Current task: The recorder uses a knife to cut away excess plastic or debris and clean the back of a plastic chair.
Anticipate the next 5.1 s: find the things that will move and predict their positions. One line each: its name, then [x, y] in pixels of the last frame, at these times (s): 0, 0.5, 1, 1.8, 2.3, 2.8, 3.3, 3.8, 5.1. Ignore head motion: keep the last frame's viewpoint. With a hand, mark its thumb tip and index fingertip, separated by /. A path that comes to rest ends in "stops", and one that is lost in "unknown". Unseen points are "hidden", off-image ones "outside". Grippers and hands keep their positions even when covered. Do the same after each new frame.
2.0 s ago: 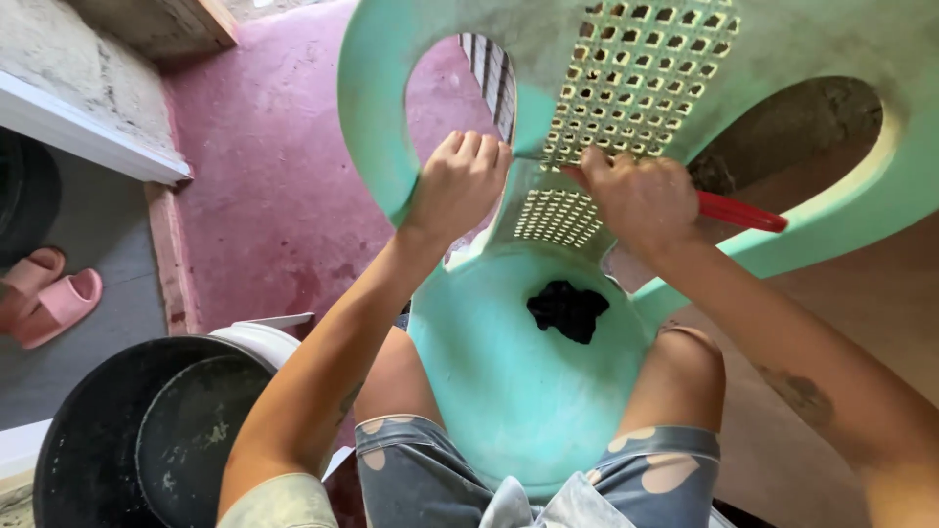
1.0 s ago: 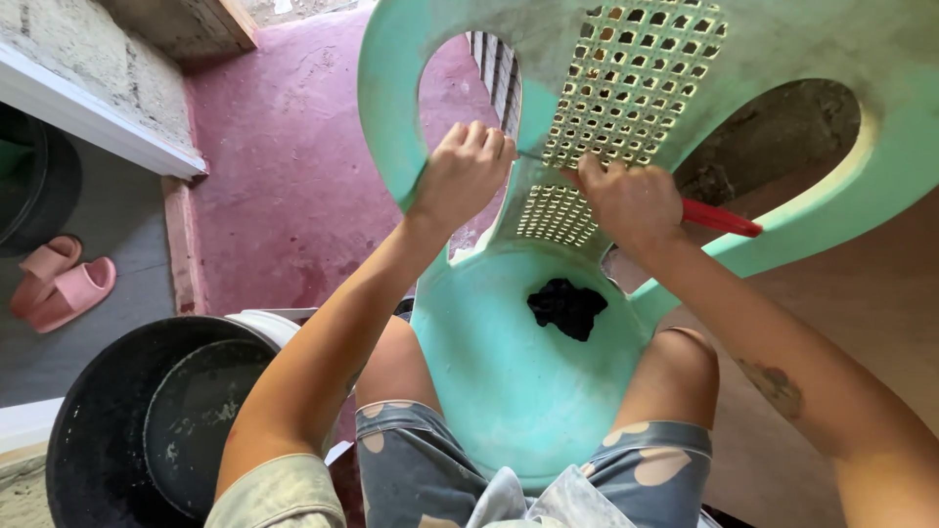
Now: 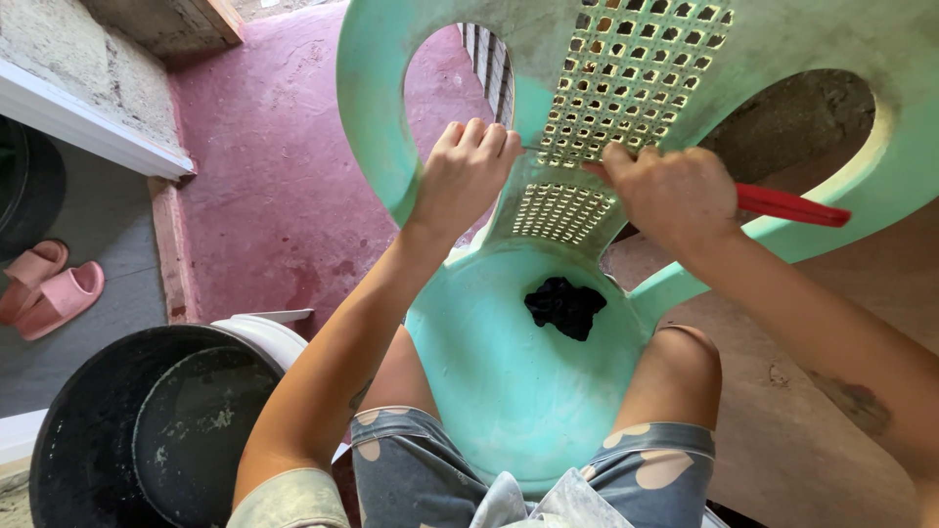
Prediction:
red-handled knife: [682, 185] [701, 178] [705, 171] [691, 181] [682, 194] [673, 191] [661, 201] [665, 227] [628, 397]
black cloth: [565, 307] [565, 307] [565, 307] [565, 307] [565, 307] [565, 307] [565, 307] [565, 307] [508, 337]
left hand: [502, 150]/[499, 145] [525, 100]/[503, 77] [525, 90]/[506, 94] [531, 93]/[509, 95] [533, 93]/[510, 92] [533, 91]/[508, 93] [533, 87]/[513, 86] [535, 86]/[519, 84] [476, 310]/[503, 302]
right hand: [600, 170]/[631, 165] [634, 164]/[652, 152] [612, 167]/[657, 159] [606, 176]/[641, 168] [609, 190]/[633, 184] [622, 180]/[625, 175] [598, 188]/[615, 181] [595, 215]/[619, 216] [578, 355]/[600, 364]

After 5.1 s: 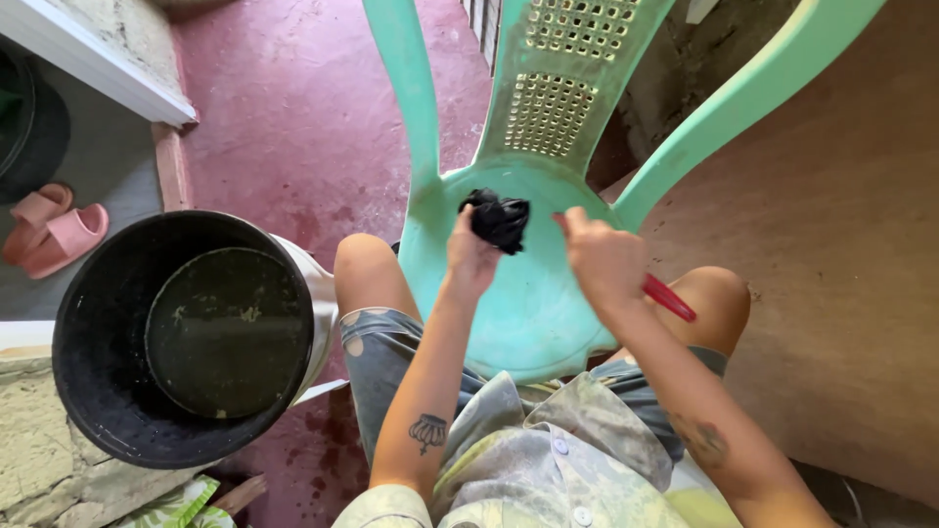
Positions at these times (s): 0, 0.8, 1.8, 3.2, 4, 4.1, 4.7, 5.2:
red-handled knife: [605, 258] [540, 233] [540, 233] [540, 233] [554, 277] [562, 250] [596, 53] [533, 77]
black cloth: [497, 220] [489, 173] [512, 73] [488, 182] [496, 209] stops
left hand: [469, 206]/[494, 200] [471, 162]/[474, 164] [369, 136]/[419, 128] [388, 195]/[431, 184] [465, 227]/[480, 222] [503, 229]/[500, 203] [497, 22]/outside [505, 12]/outside
right hand: [559, 219]/[579, 230] [530, 181]/[538, 152] [507, 112]/[498, 94] [470, 202]/[477, 175] [541, 279]/[541, 268] [536, 252]/[536, 241] [586, 65]/[573, 39] [524, 88]/[535, 94]

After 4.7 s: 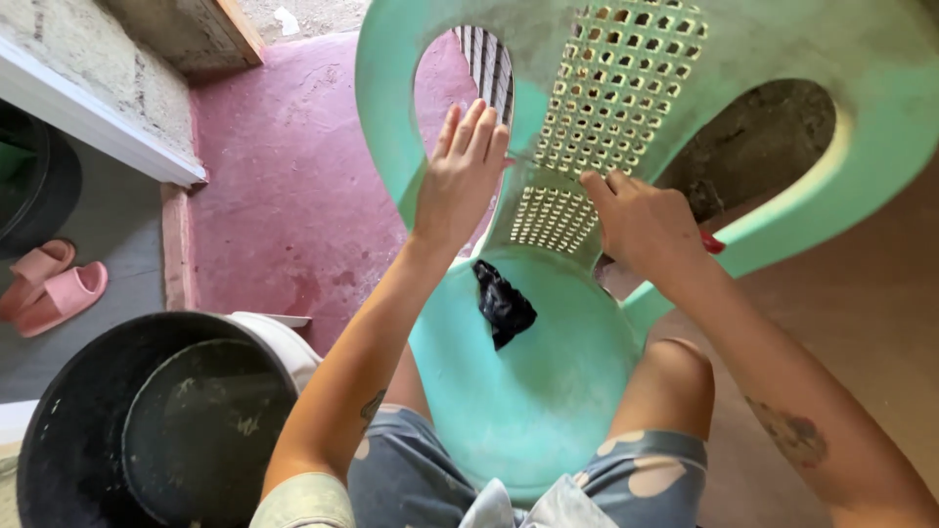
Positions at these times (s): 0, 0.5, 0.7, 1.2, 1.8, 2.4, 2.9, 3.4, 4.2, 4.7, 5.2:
red-handled knife: [616, 198] [547, 200] [544, 204] [542, 205] [545, 202] [542, 194] [541, 192] [543, 193] [542, 201] [542, 196] [532, 193]
left hand: [512, 161]/[500, 129] [521, 150]/[514, 115] [520, 169]/[480, 115] [549, 172]/[509, 142] [561, 167]/[520, 148] [555, 160]/[516, 150] [552, 155]/[516, 148] [557, 159]/[518, 149] [554, 167]/[516, 150] [555, 161]/[518, 150] [540, 158]/[513, 153]
right hand: [604, 205]/[591, 177] [537, 206]/[548, 212] [536, 207]/[536, 212] [529, 206]/[538, 205] [536, 204]/[543, 190] [529, 198]/[550, 171] [538, 195]/[542, 175] [537, 197]/[539, 194] [536, 201]/[536, 205] [535, 200]/[537, 202] [530, 197]/[529, 201]

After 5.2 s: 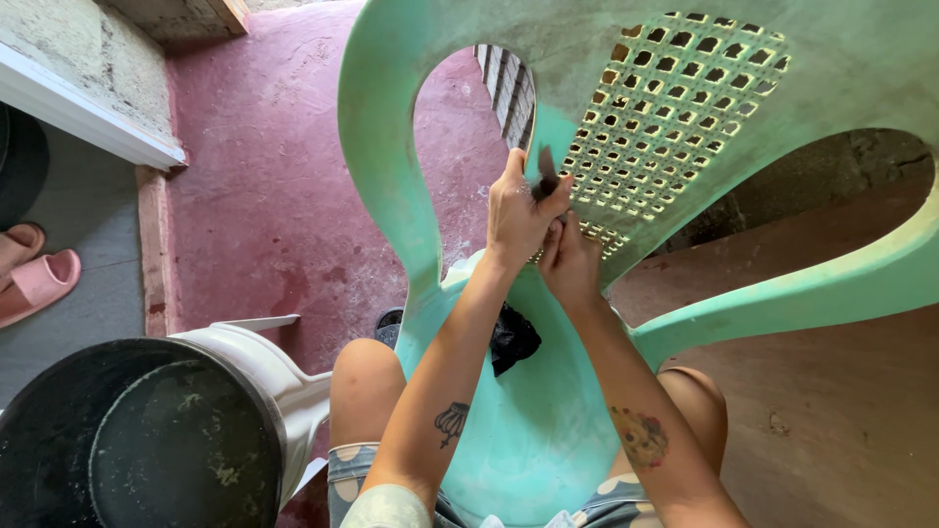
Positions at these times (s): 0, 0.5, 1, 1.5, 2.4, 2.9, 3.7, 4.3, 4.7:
left hand: [572, 181]/[538, 172] [586, 187]/[541, 173] [587, 186]/[543, 171] [589, 186]/[545, 170] [590, 185]/[543, 172] [577, 179]/[541, 174] [601, 208]/[540, 171] [583, 196]/[535, 179] [581, 194]/[537, 178]

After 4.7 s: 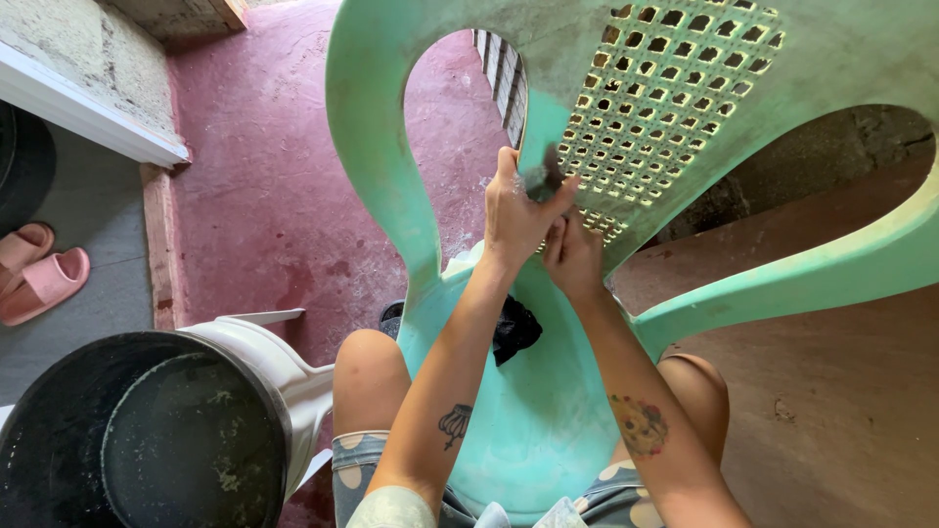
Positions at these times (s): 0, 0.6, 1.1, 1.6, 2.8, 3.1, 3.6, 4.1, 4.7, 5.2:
left hand: [578, 181]/[533, 167] [581, 187]/[533, 162] [559, 178]/[528, 168] [584, 195]/[530, 164] [562, 187]/[533, 175] [588, 202]/[533, 166] [587, 184]/[532, 169] [585, 185]/[532, 169] [566, 182]/[530, 172] [588, 190]/[532, 167]

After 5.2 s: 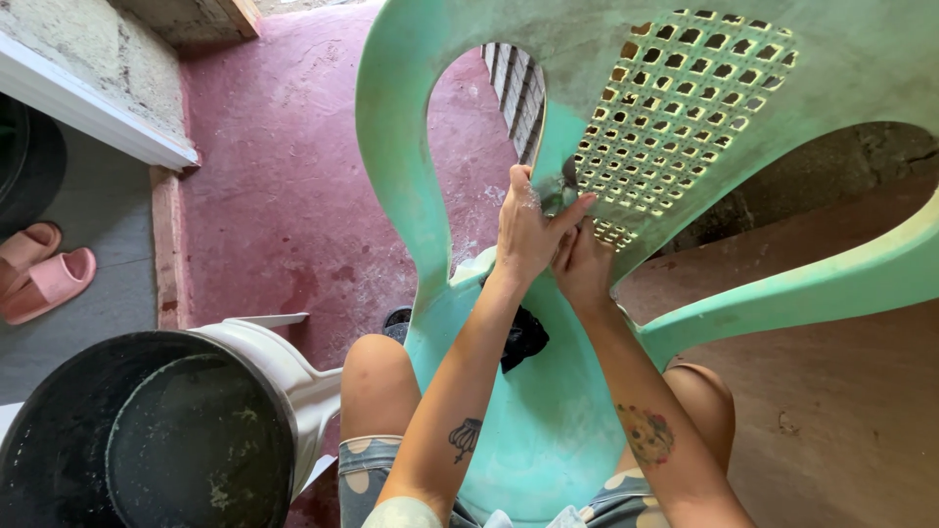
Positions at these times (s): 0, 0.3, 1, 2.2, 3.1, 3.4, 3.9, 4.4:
left hand: [592, 198]/[538, 175] [587, 198]/[538, 180] [589, 198]/[540, 180] [563, 191]/[538, 182] [575, 200]/[539, 178] [562, 201]/[539, 176] [576, 206]/[536, 173] [604, 213]/[540, 165]

